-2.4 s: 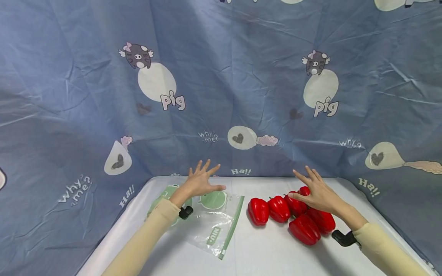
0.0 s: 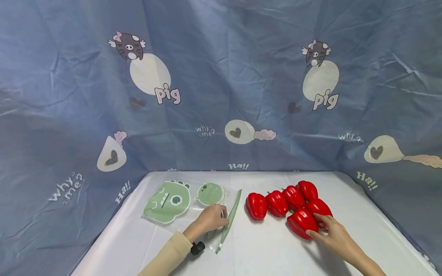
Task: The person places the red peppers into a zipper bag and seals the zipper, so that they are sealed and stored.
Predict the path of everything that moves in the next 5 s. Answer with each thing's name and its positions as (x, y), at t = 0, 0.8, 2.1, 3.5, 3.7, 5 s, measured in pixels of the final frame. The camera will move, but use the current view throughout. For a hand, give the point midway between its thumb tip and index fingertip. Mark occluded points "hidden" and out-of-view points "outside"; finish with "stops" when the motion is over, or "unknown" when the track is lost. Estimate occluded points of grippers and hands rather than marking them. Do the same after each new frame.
red bell pepper: (302, 224) (303, 223) (304, 219) (288, 203) (282, 203) (245, 209)
left hand: (222, 220) (218, 211) (217, 206) stops
right hand: (305, 223) (305, 226) (306, 221) (289, 206) (283, 206) (247, 210)

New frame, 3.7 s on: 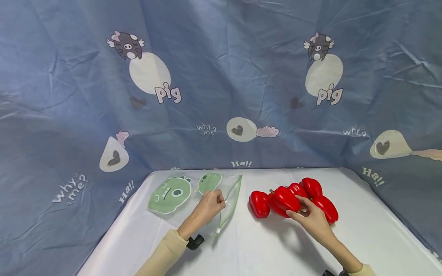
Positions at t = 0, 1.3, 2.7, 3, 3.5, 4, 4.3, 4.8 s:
red bell pepper: (285, 201) (247, 208) (236, 219) (235, 219) (232, 220) (230, 220) (228, 219) (225, 219)
left hand: (219, 203) (220, 204) (222, 207) (223, 208) stops
right hand: (286, 204) (250, 209) (235, 220) (234, 220) (233, 219) (232, 218) (229, 217) (223, 217)

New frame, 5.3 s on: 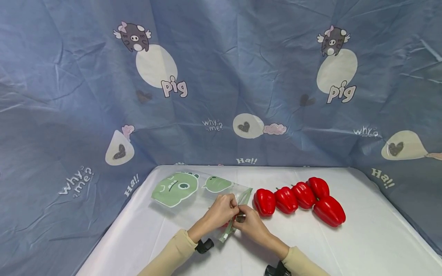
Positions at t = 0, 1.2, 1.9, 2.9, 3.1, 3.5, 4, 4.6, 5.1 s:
right hand: (226, 217) (234, 217) (242, 216) (266, 209) (274, 207) (291, 205) (307, 200) (324, 202) (329, 208)

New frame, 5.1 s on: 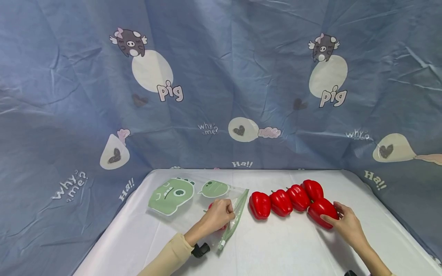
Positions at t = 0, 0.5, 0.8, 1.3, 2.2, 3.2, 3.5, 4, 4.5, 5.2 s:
red bell pepper: (323, 213) (323, 213) (323, 213) (324, 213) (326, 210) (318, 203) (310, 199) (300, 197) (286, 198) (269, 203)
right hand: (323, 209) (323, 212) (323, 214) (323, 215) (327, 211) (316, 204) (309, 202) (299, 198) (286, 198) (269, 204)

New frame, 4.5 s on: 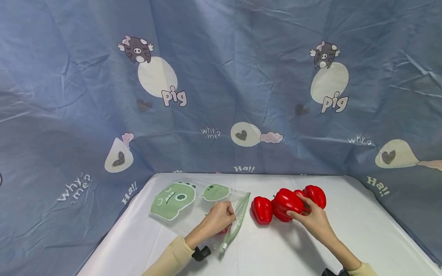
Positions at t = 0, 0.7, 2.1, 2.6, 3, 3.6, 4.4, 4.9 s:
red bell pepper: (220, 221) (220, 221) (220, 221) (220, 221) (220, 221) (212, 218) (203, 217) (197, 216)
red bell pepper: (289, 202) (271, 207) (246, 228) (244, 228) (243, 227) (239, 227) (233, 227) (227, 227)
right hand: (288, 202) (271, 208) (245, 227) (245, 225) (244, 226) (241, 225) (234, 226) (227, 228)

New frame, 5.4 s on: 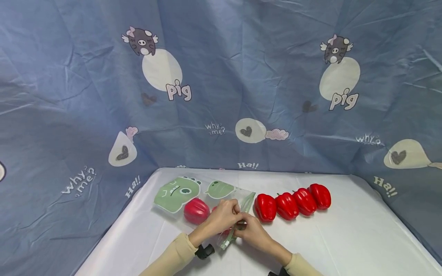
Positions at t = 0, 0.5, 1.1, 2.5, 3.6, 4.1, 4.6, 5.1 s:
right hand: (226, 225) (226, 226) (235, 223) (262, 210) (266, 206) stops

